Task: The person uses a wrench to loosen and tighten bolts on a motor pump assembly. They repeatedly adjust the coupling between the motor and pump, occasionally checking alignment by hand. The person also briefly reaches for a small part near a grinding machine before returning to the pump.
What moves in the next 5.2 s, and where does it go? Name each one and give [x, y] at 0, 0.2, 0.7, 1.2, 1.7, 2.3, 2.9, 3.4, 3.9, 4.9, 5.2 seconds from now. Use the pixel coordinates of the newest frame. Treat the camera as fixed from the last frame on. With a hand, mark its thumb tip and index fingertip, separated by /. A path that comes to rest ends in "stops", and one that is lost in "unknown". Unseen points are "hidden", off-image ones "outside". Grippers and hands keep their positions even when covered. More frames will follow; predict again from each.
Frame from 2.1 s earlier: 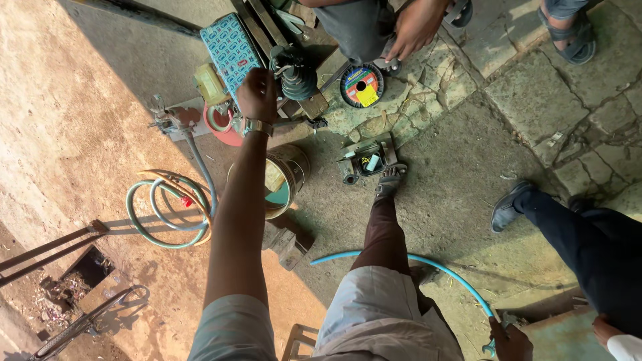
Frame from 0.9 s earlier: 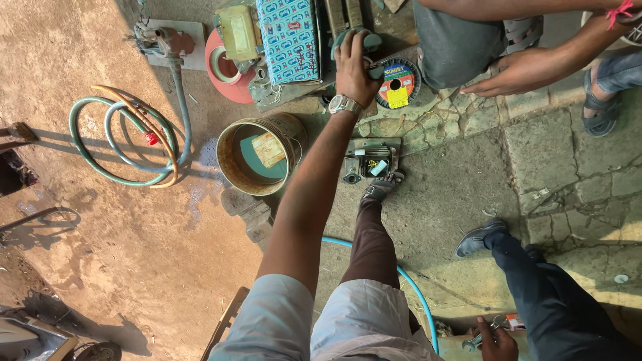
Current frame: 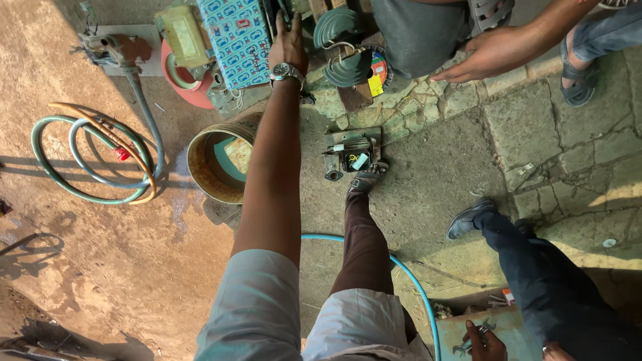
long steel ring spanner: [284, 12] [296, 17] [284, 231] outside outside outside outside outside outside outside outside
small open-ended spanner: [473, 338] [469, 344] outside outside outside outside outside stops
left hand: [287, 35]/outside [310, 20]/[310, 8] [277, 236]/[272, 238] outside outside outside outside outside outside outside outside
right hand: [457, 300]/[458, 319] [455, 306]/[455, 320] outside outside outside outside outside outside outside outside outside

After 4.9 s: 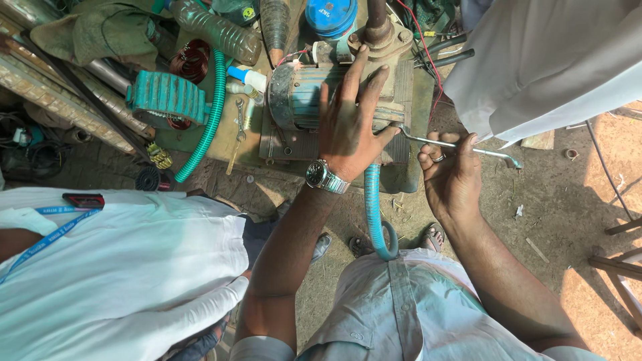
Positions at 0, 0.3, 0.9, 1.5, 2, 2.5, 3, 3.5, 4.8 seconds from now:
long steel ring spanner: [459, 146] [461, 143] [418, 139] [456, 128] [427, 146] [432, 149] [322, 129] [448, 141] [390, 148]
blue hose with metal flange: [372, 191] [372, 191] [372, 191] [365, 201] [359, 200] [354, 201] [356, 213] [350, 199] [342, 199]
left hand: [395, 133]/[383, 69] [389, 135]/[376, 71] [381, 139]/[367, 68] [369, 146]/[335, 112] [362, 143]/[331, 111] [355, 145]/[326, 113] [355, 144]/[342, 123] [342, 142]/[334, 119] [336, 143]/[328, 118]
right hand: [476, 138]/[448, 141] [456, 132]/[440, 136] [404, 137]/[393, 136] [461, 122]/[446, 122] [444, 142]/[430, 142] [443, 143]/[430, 141] [319, 143]/[332, 132] [455, 132]/[437, 134] [371, 144]/[371, 143]

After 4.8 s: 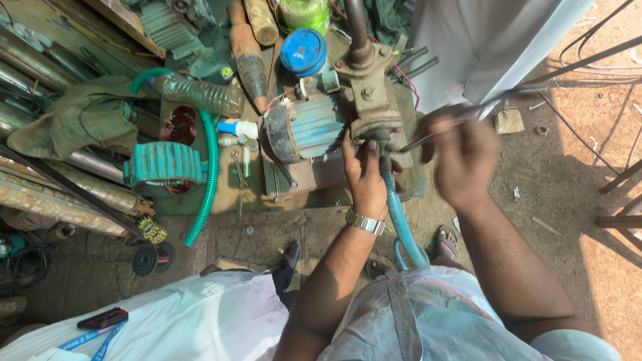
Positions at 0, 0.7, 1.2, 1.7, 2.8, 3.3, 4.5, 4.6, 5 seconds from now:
long steel ring spanner: [459, 120] [453, 138] [450, 92] [386, 115] [476, 143] [450, 141] [474, 119] [473, 126] [451, 137]
blue hose with metal flange: [393, 201] [392, 201] [418, 191] [440, 177] [386, 206] [387, 209] [396, 207] stops
left hand: [374, 145]/[356, 125] [372, 142]/[356, 122] [391, 138]/[369, 121] [414, 135]/[379, 114] [360, 145]/[346, 131] [358, 148]/[347, 133] [362, 150]/[357, 135] stops
right hand: [439, 122]/[433, 123] [467, 134]/[450, 137] [426, 109]/[430, 107] [396, 129]/[402, 113] [489, 131]/[466, 140] [464, 134]/[448, 138] [451, 120]/[441, 124] [470, 120]/[458, 124] [454, 131]/[441, 136]

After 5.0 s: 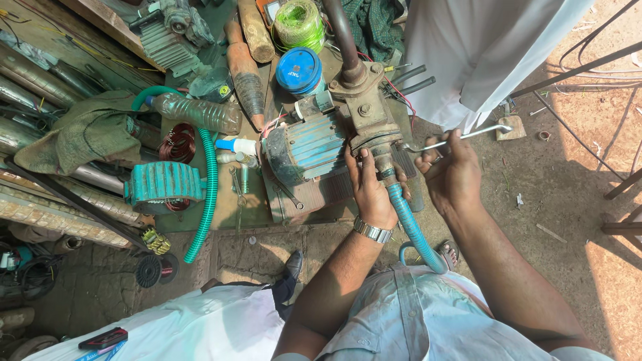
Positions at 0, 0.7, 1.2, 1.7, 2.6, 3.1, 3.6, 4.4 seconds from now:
long steel ring spanner: [456, 138] [367, 152] [425, 142] [422, 136] [418, 135] [421, 133] [417, 135] [415, 139]
right hand: [459, 132]/[446, 138] [372, 165]/[382, 158] [415, 152]/[410, 154] [411, 141]/[406, 147] [406, 144]/[399, 148] [405, 143]/[403, 147] [400, 143]/[403, 157] [402, 144]/[398, 154]

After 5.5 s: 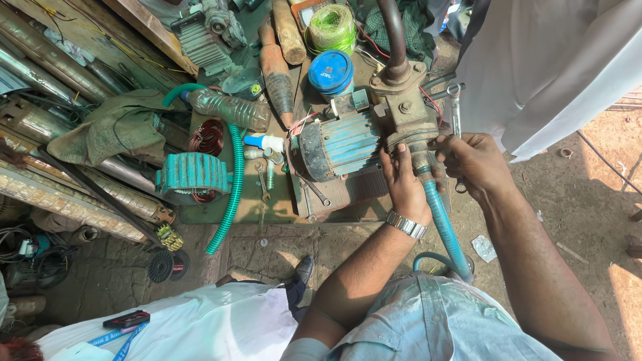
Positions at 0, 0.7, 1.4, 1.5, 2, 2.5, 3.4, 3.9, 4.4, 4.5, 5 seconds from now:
long steel ring spanner: [457, 134] [458, 136] [450, 140] [454, 136] [459, 134] [456, 137] [473, 146] [430, 102] [471, 132] [476, 139] [475, 161]
blue motor pump assembly: [366, 136] [366, 136] [366, 136] [366, 136] [366, 136] [366, 136] [366, 136] [384, 128] [389, 131] [388, 131] [379, 133]
blue hose with metal flange: [437, 209] [439, 210] [438, 209] [436, 207] [436, 208] [434, 210] [437, 215] [445, 213] [466, 207] [467, 208] [450, 201]
left hand: [400, 143]/[402, 138] [401, 144]/[400, 137] [400, 145]/[408, 143] [400, 144]/[409, 145] [399, 145]/[406, 145] [397, 145]/[405, 145] [396, 149]/[403, 146] [405, 145]/[413, 143] [423, 150]/[430, 146] [424, 151]/[430, 145] [424, 153]/[413, 136]
right hand: [444, 138]/[439, 146] [439, 139]/[436, 147] [434, 144]/[435, 160] [433, 142]/[435, 155] [433, 144]/[436, 148] [432, 144]/[437, 149] [451, 156]/[456, 161] [418, 117]/[427, 112] [456, 139]/[452, 143] [461, 144]/[458, 156] [460, 169]/[453, 165]

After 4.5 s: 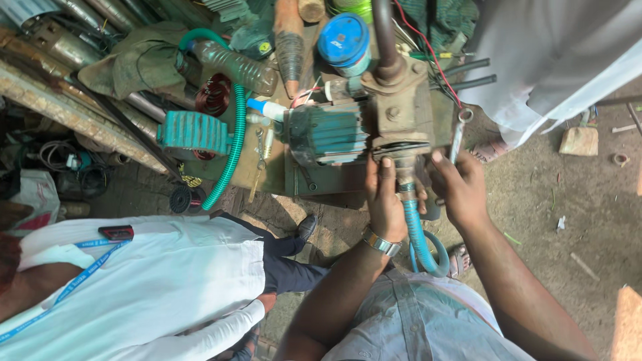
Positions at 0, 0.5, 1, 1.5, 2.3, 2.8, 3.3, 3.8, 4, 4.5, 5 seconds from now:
long steel ring spanner: [454, 150] [446, 175] [463, 157] [471, 142] [474, 140] [476, 142] [474, 136] [453, 139] [460, 124] [472, 101] [427, 106]
blue hose with metal flange: [414, 227] [400, 216] [396, 207] [404, 201] [407, 202] [416, 206] [416, 215] [397, 213] [414, 207] [427, 204] [416, 210]
left hand: [385, 159]/[397, 152] [386, 160]/[384, 138] [389, 158]/[391, 138] [395, 155]/[401, 134] [395, 156]/[401, 134] [401, 155]/[402, 133] [397, 149]/[410, 142] [378, 153]/[396, 155] [390, 143]/[402, 144] [399, 131]/[414, 138] [391, 138]/[404, 140]
right hand: [435, 154]/[432, 165] [428, 180]/[426, 173] [443, 162]/[441, 154] [441, 149]/[444, 143] [441, 146]/[444, 143] [448, 152]/[451, 148] [445, 146]/[447, 146] [418, 157]/[426, 143] [431, 149]/[441, 136] [476, 111]/[462, 108] [426, 123]/[421, 114]

